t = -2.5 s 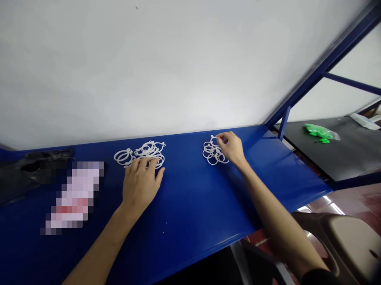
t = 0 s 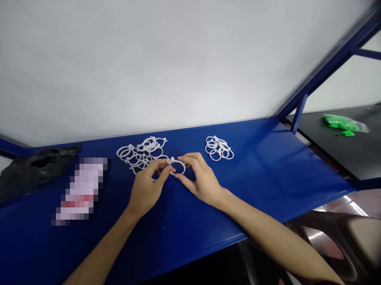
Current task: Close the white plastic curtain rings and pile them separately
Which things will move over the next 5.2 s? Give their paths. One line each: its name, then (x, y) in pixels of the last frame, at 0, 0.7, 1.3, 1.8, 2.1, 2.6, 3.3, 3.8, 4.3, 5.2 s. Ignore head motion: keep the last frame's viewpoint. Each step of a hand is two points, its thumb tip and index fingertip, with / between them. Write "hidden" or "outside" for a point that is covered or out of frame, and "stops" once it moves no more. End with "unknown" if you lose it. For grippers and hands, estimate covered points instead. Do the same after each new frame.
white plastic curtain ring: (178, 167) (176, 174) (231, 143) (233, 146) hidden hidden hidden hidden hidden hidden
white plastic curtain ring: hidden (162, 161) (162, 161) (166, 158) (180, 164) (185, 167) (182, 173) (184, 180) (225, 138) (233, 142)
left hand: (172, 166)/(171, 162) (171, 168)/(174, 170) (164, 167)/(165, 166) (167, 165)/(169, 164) (178, 172)/(181, 170) (178, 175)/(187, 172) (179, 169)/(178, 164) (178, 173)/(181, 174) (170, 172)/(173, 162) (166, 171)/(170, 167)
right hand: (178, 175)/(176, 161) (180, 176)/(176, 178) (235, 140)/(232, 137) (234, 141)/(237, 139) (221, 143)/(222, 135) (191, 165)/(189, 160) (186, 171)/(185, 168) (186, 179)/(183, 184) (225, 135)/(222, 136) (233, 135)/(232, 135)

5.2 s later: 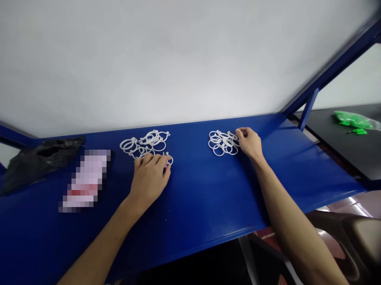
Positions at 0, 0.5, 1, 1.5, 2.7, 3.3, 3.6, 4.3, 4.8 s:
white plastic curtain ring: (166, 160) (172, 161) (180, 164) (181, 162) (181, 173) (230, 141) (232, 139) (230, 145) hidden
white plastic curtain ring: hidden (166, 164) (170, 165) hidden (165, 160) (165, 160) (165, 160) (168, 160) (184, 161)
left hand: (168, 165)/(172, 161) (167, 155)/(169, 151) (162, 155)/(166, 152) (168, 155)/(171, 153) (174, 164)/(178, 161) (172, 162)/(167, 158) (169, 165)/(169, 165) (170, 165)/(171, 166) (183, 168)/(184, 169)
right hand: (237, 130)/(236, 131) (202, 154)/(200, 142) (185, 169)/(183, 169) (190, 166)/(186, 165) (186, 173)/(182, 174) (224, 135)/(220, 136) (232, 133)/(230, 134) (225, 147)/(223, 145) (197, 160)/(194, 151)

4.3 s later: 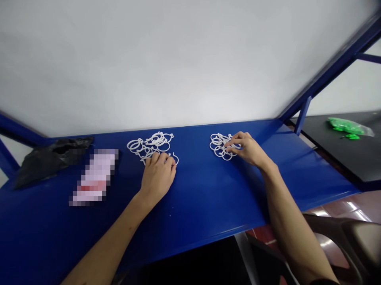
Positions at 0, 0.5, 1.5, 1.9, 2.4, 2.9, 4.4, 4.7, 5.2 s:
white plastic curtain ring: (172, 160) (188, 160) (191, 169) (190, 173) (228, 134) hidden hidden hidden hidden
white plastic curtain ring: hidden hidden hidden hidden hidden (166, 152) (187, 170) (188, 168) (243, 143)
left hand: (174, 164)/(174, 166) (187, 167)/(188, 167) (185, 163)/(187, 163) (185, 165)/(190, 167) (172, 155)/(171, 150) (170, 157)/(171, 159) (182, 165)/(184, 169) (185, 165)/(186, 167) (168, 155)/(166, 148)
right hand: (226, 148)/(224, 147) (200, 160)/(197, 151) (193, 166)/(191, 167) (193, 171)/(187, 173) (226, 130)/(223, 130) (222, 127)/(220, 126) (192, 169)/(190, 172) (192, 167)/(189, 169) (241, 140)/(240, 140)

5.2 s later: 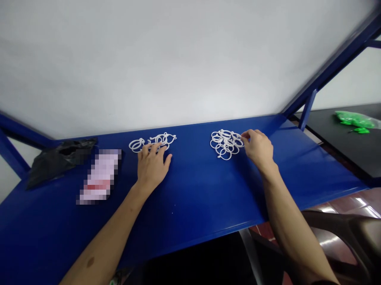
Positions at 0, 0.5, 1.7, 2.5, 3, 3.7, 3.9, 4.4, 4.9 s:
white plastic curtain ring: (245, 140) (242, 145) (239, 144) (239, 147) (239, 149) (239, 149) (239, 149) (239, 149) hidden
white plastic curtain ring: hidden hidden hidden (167, 146) (180, 150) (192, 165) (191, 166) (192, 168) (240, 138)
left hand: (170, 154)/(167, 147) (166, 154)/(166, 152) (166, 154)/(167, 155) (162, 148)/(162, 148) (177, 153)/(179, 156) (186, 160)/(188, 163) (186, 162)/(188, 166) (187, 165)/(188, 170) (177, 159)/(176, 152)
right hand: (243, 137)/(241, 137) (241, 141)/(240, 139) (233, 137)/(234, 135) (219, 144)/(218, 138) (197, 162)/(194, 152) (196, 161)/(194, 162) (194, 165)/(192, 166) (196, 168)/(189, 170) (239, 133)/(236, 133)

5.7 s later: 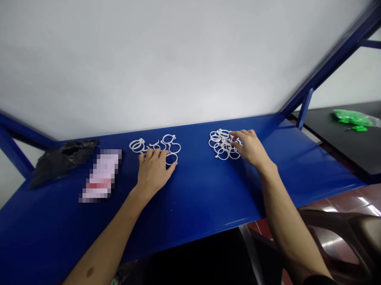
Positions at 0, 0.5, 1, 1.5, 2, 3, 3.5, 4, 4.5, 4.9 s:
white plastic curtain ring: (171, 159) (182, 158) (190, 160) (188, 165) (188, 170) (240, 151) hidden hidden hidden hidden
white plastic curtain ring: (174, 148) (174, 148) (174, 148) (174, 148) (174, 148) (175, 153) (182, 149) (184, 160) (184, 165) (208, 144)
left hand: (176, 161)/(170, 154) (183, 163)/(181, 150) (188, 166)/(190, 154) (186, 160)/(187, 163) (186, 166)/(187, 171) (175, 156)/(176, 156) (179, 156)/(182, 154) (180, 155)/(180, 155) (180, 160)/(183, 163) (183, 157)/(182, 146)
right hand: (232, 141)/(228, 135) (213, 146)/(210, 137) (196, 160)/(193, 155) (193, 163)/(190, 164) (195, 170)/(189, 170) (236, 147)/(234, 143) (192, 144)/(192, 141) (188, 157)/(186, 158) (190, 165)/(185, 166) (208, 140)/(204, 141)

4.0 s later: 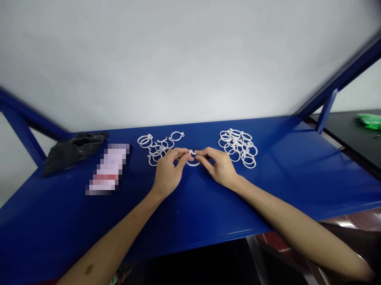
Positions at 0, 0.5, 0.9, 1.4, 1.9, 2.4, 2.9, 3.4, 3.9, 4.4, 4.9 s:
white plastic curtain ring: (193, 158) (194, 163) (220, 142) hidden hidden hidden hidden hidden hidden hidden hidden
white plastic curtain ring: (177, 136) (177, 136) (177, 136) (179, 142) (189, 150) (197, 156) (196, 164) (247, 133) hidden hidden hidden
white plastic curtain ring: hidden hidden hidden hidden (169, 143) (169, 143) (169, 143) (169, 143) (172, 142) (197, 153) (197, 158)
left hand: (189, 153)/(189, 153) (189, 158)/(192, 162) (192, 155)/(190, 144) (189, 155)/(184, 143) (192, 157)/(192, 157) (193, 152)/(195, 150) (191, 159)/(198, 157) (174, 152)/(172, 145) (175, 148)/(175, 149) (199, 163)/(200, 164) (193, 155)/(193, 155)
right hand: (197, 156)/(196, 156) (200, 164)/(194, 165) (221, 139)/(216, 140) (243, 138)/(239, 137) (214, 153)/(204, 140) (205, 157)/(202, 149) (201, 166)/(198, 169) (246, 127)/(244, 128) (244, 129)/(246, 126) (200, 158)/(201, 155) (203, 158)/(201, 157)

